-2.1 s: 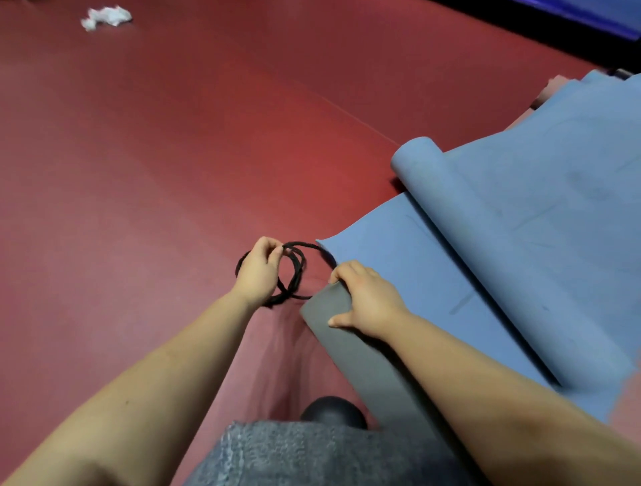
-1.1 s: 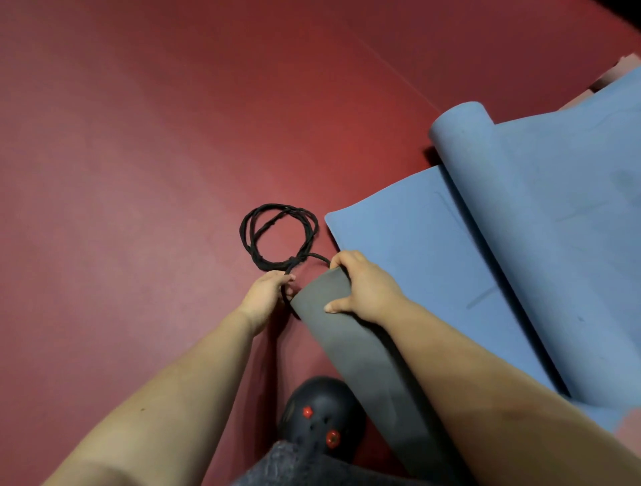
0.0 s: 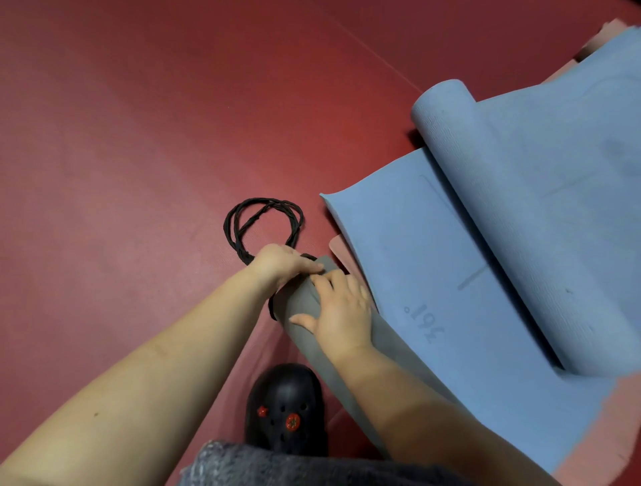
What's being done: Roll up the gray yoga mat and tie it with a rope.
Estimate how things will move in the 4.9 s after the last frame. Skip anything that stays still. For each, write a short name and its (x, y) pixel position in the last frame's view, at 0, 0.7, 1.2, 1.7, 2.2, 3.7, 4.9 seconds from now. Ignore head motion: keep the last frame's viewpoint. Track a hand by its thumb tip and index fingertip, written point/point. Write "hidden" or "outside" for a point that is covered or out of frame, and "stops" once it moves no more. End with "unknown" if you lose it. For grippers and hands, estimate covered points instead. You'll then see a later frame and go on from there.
gray yoga mat: (391, 371) (391, 391) (393, 394) (393, 395) (371, 407) (404, 424) (465, 462)
black rope loop: (272, 304) (309, 269) (316, 270) (322, 275) (316, 276) (326, 295) (376, 342)
left hand: (325, 265)/(308, 268) (309, 272)/(310, 261) (310, 278)/(307, 276) (301, 281)/(301, 281) (305, 277)/(302, 278) (309, 324)/(306, 325) (372, 355)/(368, 355)
right hand: (288, 328)/(314, 286) (319, 261)/(301, 258) (338, 257)/(332, 259) (387, 279)/(404, 282) (316, 288)/(319, 259) (348, 316)/(371, 277) (355, 431)/(386, 374)

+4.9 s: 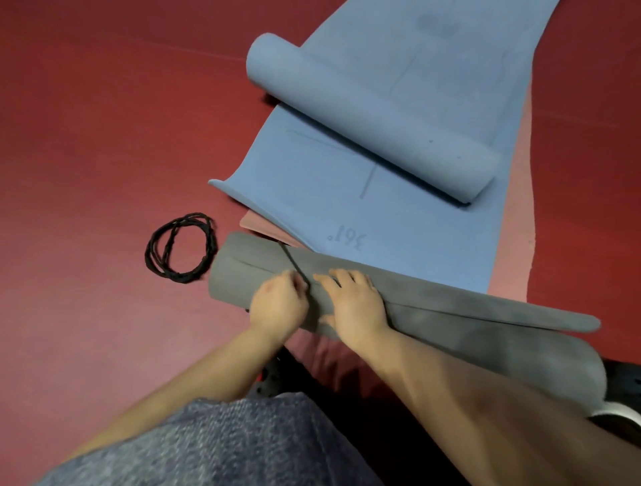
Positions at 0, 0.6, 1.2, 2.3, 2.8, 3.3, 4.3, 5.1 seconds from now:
gray yoga mat: (406, 311) (409, 313) (405, 315) (399, 298) (395, 304) (385, 307) (360, 312) (405, 312)
black rope loop: (297, 271) (278, 279) (298, 272) (301, 283) (302, 279) (375, 290) (307, 288) (335, 307)
left hand: (297, 281)/(298, 283) (287, 239)/(269, 234) (300, 260)/(294, 259) (296, 270)/(293, 242) (289, 308)/(286, 268) (273, 318)/(291, 266) (269, 331)/(274, 262) (273, 330)/(285, 261)
right hand: (322, 343)/(323, 289) (318, 348)/(323, 293) (316, 345)/(336, 299) (317, 287)/(329, 264) (303, 273)/(310, 269) (384, 286)/(388, 290) (317, 248)/(330, 248) (327, 282)/(341, 271)

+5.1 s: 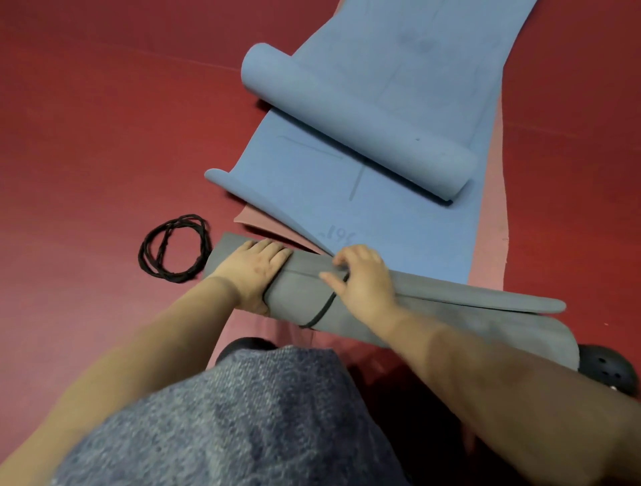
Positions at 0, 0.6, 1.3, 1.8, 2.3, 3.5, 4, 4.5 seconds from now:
gray yoga mat: (396, 303) (390, 301) (381, 304) (380, 307) (518, 218) (592, 268) (533, 252) (517, 252)
black rope loop: (330, 299) (329, 314) (371, 301) (367, 301) (496, 254) (506, 278) (526, 300) (507, 310)
left hand: (272, 322)/(282, 258) (289, 316)/(313, 259) (321, 327)/(341, 269) (326, 331)/(339, 265) (545, 154)/(610, 159) outside/(540, 120) (466, 273)/(471, 282) (442, 298)/(472, 299)
right hand: (323, 275)/(335, 265) (345, 320)/(343, 313) (366, 305)/(375, 309) (358, 261)/(363, 262) (597, 111)/(536, 146) (582, 253)/(588, 262) (592, 261)/(585, 266) (568, 281)/(577, 285)

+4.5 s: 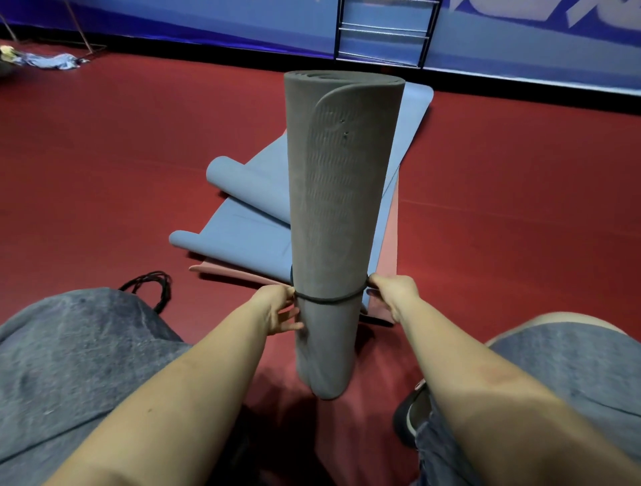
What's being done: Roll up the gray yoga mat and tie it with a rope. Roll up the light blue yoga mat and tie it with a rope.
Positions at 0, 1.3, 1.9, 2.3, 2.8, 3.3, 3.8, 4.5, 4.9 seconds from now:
gray yoga mat: (333, 266) (290, 258) (303, 254) (390, 166) (494, 216) (498, 355) (498, 371) (504, 293) (504, 293)
black rope loop: (330, 300) (293, 294) (303, 292) (388, 192) (496, 221) (493, 351) (492, 363) (527, 360) (527, 360)
left hand: (295, 296)/(305, 292) (256, 277)/(259, 276) (279, 244)/(276, 247) (385, 135)/(367, 138) (521, 172)/(500, 195) (508, 317)/(505, 330) (509, 331)/(492, 337) (453, 281)/(458, 256) (329, 212)/(334, 189)
right hand: (367, 282)/(370, 284) (329, 275)/(330, 271) (316, 257)/(329, 247) (439, 126)/(430, 139) (561, 152)/(539, 184) (538, 295)/(537, 326) (537, 317)/(554, 341) (464, 283)/(476, 257) (369, 220)/(374, 194)

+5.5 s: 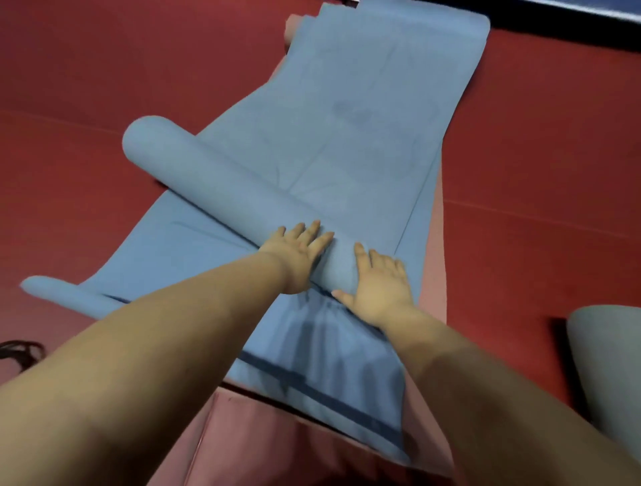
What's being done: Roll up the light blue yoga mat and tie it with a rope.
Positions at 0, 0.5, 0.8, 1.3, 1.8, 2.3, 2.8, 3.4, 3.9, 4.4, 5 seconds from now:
light blue yoga mat: (340, 140) (321, 153) (330, 139) (366, 147) (360, 191) (350, 232) (350, 233) (357, 212) (345, 253) (343, 273) (341, 275)
left hand: (313, 277)/(330, 224) (255, 313)/(277, 242) (258, 300)/(255, 255) (301, 388)/(322, 307) (226, 452)/(238, 420) outside/(231, 481) (239, 465)/(249, 442) (253, 420)/(259, 410) outside outside (246, 465)/(240, 454)
right hand: (332, 286)/(360, 239) (295, 316)/(324, 285) (299, 328)/(315, 287) (532, 409)/(517, 396) outside/(358, 449) outside outside/(347, 485) (351, 457)/(347, 451) outside outside outside

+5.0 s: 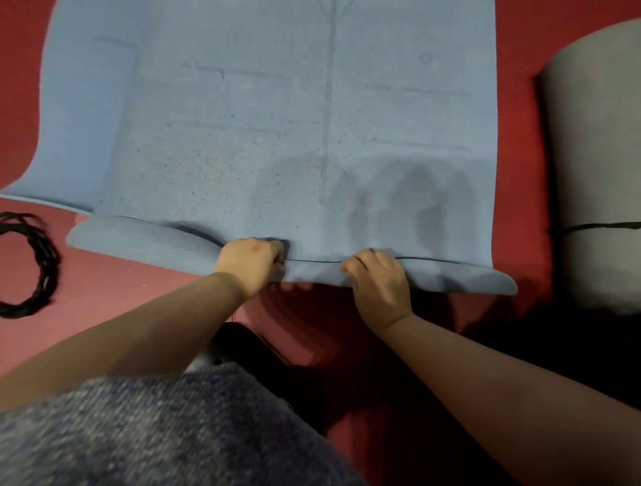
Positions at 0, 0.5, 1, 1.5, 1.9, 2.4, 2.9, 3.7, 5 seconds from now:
light blue yoga mat: (325, 105) (327, 100) (326, 97) (325, 97) (326, 85) (324, 80) (325, 78) (321, 77) (329, 46)
left hand: (283, 260)/(275, 255) (273, 268)/(268, 263) (264, 276)/(271, 263) (258, 272)/(266, 261) (262, 255)/(267, 242) (264, 241)/(270, 227) (252, 249)/(262, 241) (259, 239)/(262, 228) (283, 187)/(280, 182)
right hand: (354, 268)/(349, 269) (344, 265)/(354, 267) (347, 287)/(347, 267) (333, 275)/(342, 267) (332, 258)/(338, 254) (333, 254)/(342, 250) (336, 250)/(342, 238) (339, 257)/(330, 247) (339, 206)/(336, 190)

